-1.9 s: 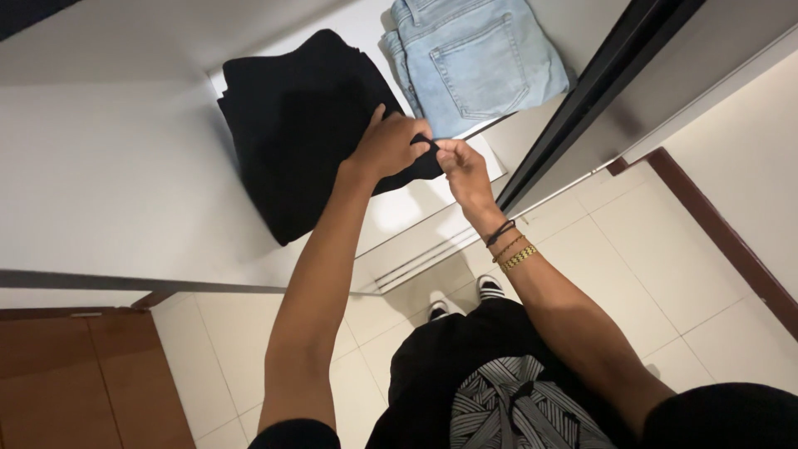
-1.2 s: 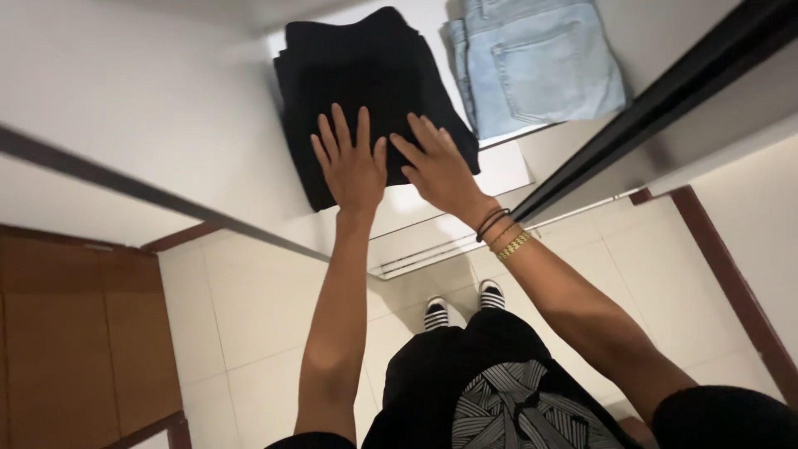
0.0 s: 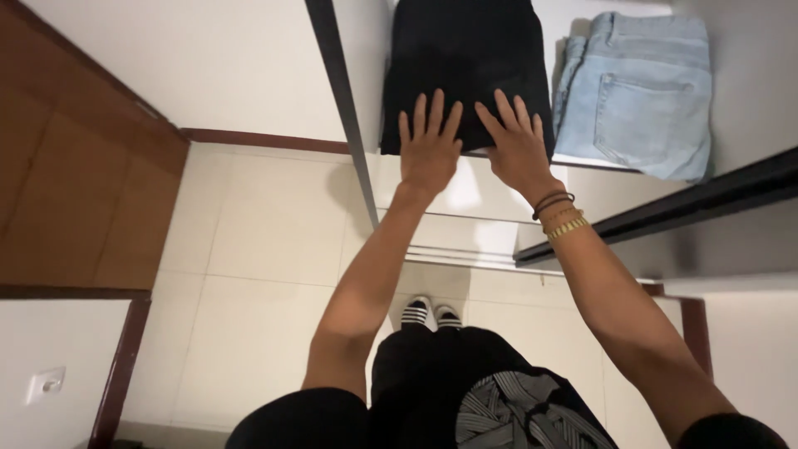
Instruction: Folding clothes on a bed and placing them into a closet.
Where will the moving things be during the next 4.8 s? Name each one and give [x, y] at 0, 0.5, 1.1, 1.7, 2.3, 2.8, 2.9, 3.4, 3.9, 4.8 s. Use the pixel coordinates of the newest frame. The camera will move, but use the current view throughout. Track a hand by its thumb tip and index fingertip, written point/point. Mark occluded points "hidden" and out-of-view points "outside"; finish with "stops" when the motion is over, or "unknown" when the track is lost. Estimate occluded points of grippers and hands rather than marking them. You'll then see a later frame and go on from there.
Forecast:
left hand: [455, 141]/[456, 101] [451, 176]/[455, 133] [434, 245]/[420, 210] [369, 352]/[332, 334] outside outside outside outside outside outside
right hand: [493, 149]/[478, 107] [473, 169]/[463, 131] [443, 238]/[432, 201] [373, 363]/[344, 331] outside outside outside outside outside outside

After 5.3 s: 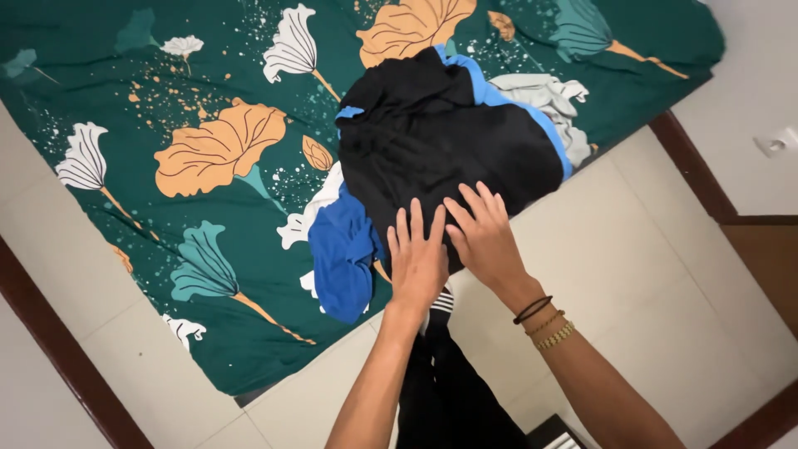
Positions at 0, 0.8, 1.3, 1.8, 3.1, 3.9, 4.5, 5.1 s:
black trousers: [414, 181] [425, 191] [426, 194] [428, 219] [468, 277] [432, 347] [374, 346] [333, 375]
left hand: [441, 252]/[439, 207] [428, 200]/[431, 167] [426, 201]/[427, 183] [411, 247]/[402, 233] outside/[425, 436] outside outside outside
right hand: [450, 226]/[448, 198] [438, 178]/[431, 158] [444, 194]/[439, 185] [453, 248]/[452, 232] [647, 376]/[659, 361] outside outside outside

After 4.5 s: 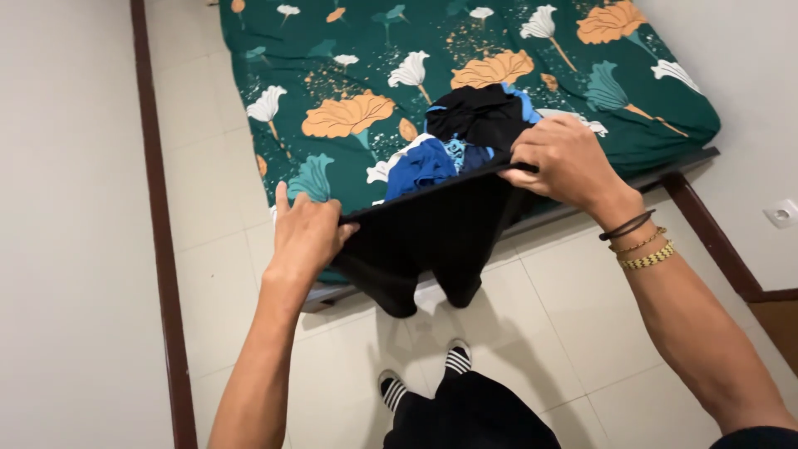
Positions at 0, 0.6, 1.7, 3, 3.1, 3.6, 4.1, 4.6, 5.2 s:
black trousers: [424, 234] [363, 260] [331, 260] [252, 267] [252, 260] [255, 227] [249, 217] [216, 213] [243, 201]
left hand: [352, 231]/[334, 224] [281, 274]/[275, 266] [253, 267]/[243, 254] [198, 250]/[209, 223] [198, 241]/[211, 218] [202, 204]/[219, 186] [197, 186]/[205, 161] [180, 178]/[175, 162] [217, 176]/[217, 153]
right hand: [507, 176]/[524, 164] [440, 191]/[447, 184] [407, 170]/[398, 157] [337, 216]/[339, 210] [334, 207]/[341, 202] [311, 170]/[315, 156] [306, 151]/[302, 139] [286, 140]/[280, 133] [320, 114]/[313, 112]

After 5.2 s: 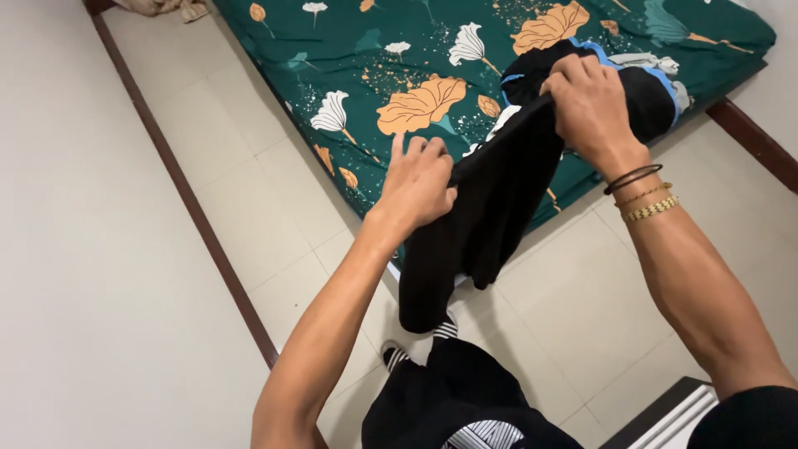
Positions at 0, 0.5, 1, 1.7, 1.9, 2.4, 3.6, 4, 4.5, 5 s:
black trousers: [480, 212] [477, 184] [437, 169] [392, 151] [386, 153] [389, 133] [379, 92] [363, 85] [345, 74] [319, 57]
left hand: [450, 192]/[442, 168] [441, 162]/[432, 142] [395, 137]/[391, 118] [349, 117]/[349, 101] [344, 115]/[345, 99] [345, 102]/[342, 87] [332, 68]/[331, 61] [326, 65]/[328, 60] [315, 57]/[316, 52] [288, 39]/[288, 34]
right hand: [557, 97]/[549, 97] [553, 67]/[544, 65] [505, 65]/[495, 62] [450, 63]/[441, 59] [444, 62]/[434, 56] [430, 41]/[420, 34] [399, 23]/[395, 18] [386, 25]/[381, 21] [368, 21]/[364, 17] [337, 3]/outside

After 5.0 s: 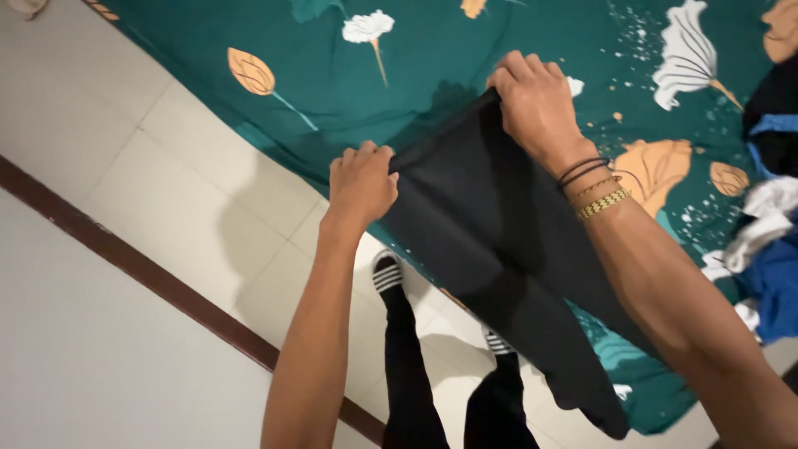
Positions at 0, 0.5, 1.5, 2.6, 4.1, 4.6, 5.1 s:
black trousers: [505, 243] [448, 195] [464, 173] [490, 194] [553, 223] [573, 229] [567, 222]
left hand: [395, 179]/[386, 162] [336, 133]/[327, 119] [390, 140]/[393, 105] [491, 202]/[499, 167] [627, 257]/[634, 257] [662, 247]/[669, 246] [641, 229]/[652, 230]
right hand: [508, 101]/[496, 91] [436, 46]/[424, 40] [417, 139]/[414, 101] [494, 200]/[506, 169] [647, 297]/[656, 292] [679, 289]/[691, 283] [703, 289]/[714, 276]

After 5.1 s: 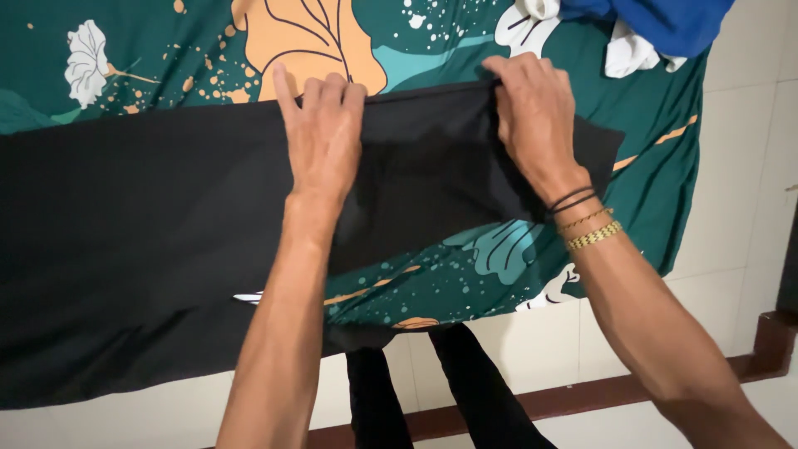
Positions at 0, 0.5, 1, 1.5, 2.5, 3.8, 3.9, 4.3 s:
black trousers: [212, 224] [220, 215] [230, 218] [249, 222] [286, 205] [288, 207] [285, 210] [262, 215]
left hand: [345, 108]/[359, 93] [342, 89]/[354, 72] [451, 153]/[453, 103] [508, 181]/[512, 135] [586, 220]/[599, 205] [538, 172]/[542, 121] [519, 161]/[519, 109] [465, 157]/[460, 107]
right hand: [501, 92]/[488, 66] [500, 72]/[493, 60] [477, 152]/[476, 106] [541, 163]/[543, 134] [600, 111]/[614, 110] [551, 132]/[576, 79] [552, 134]/[580, 81] [492, 168]/[508, 115]

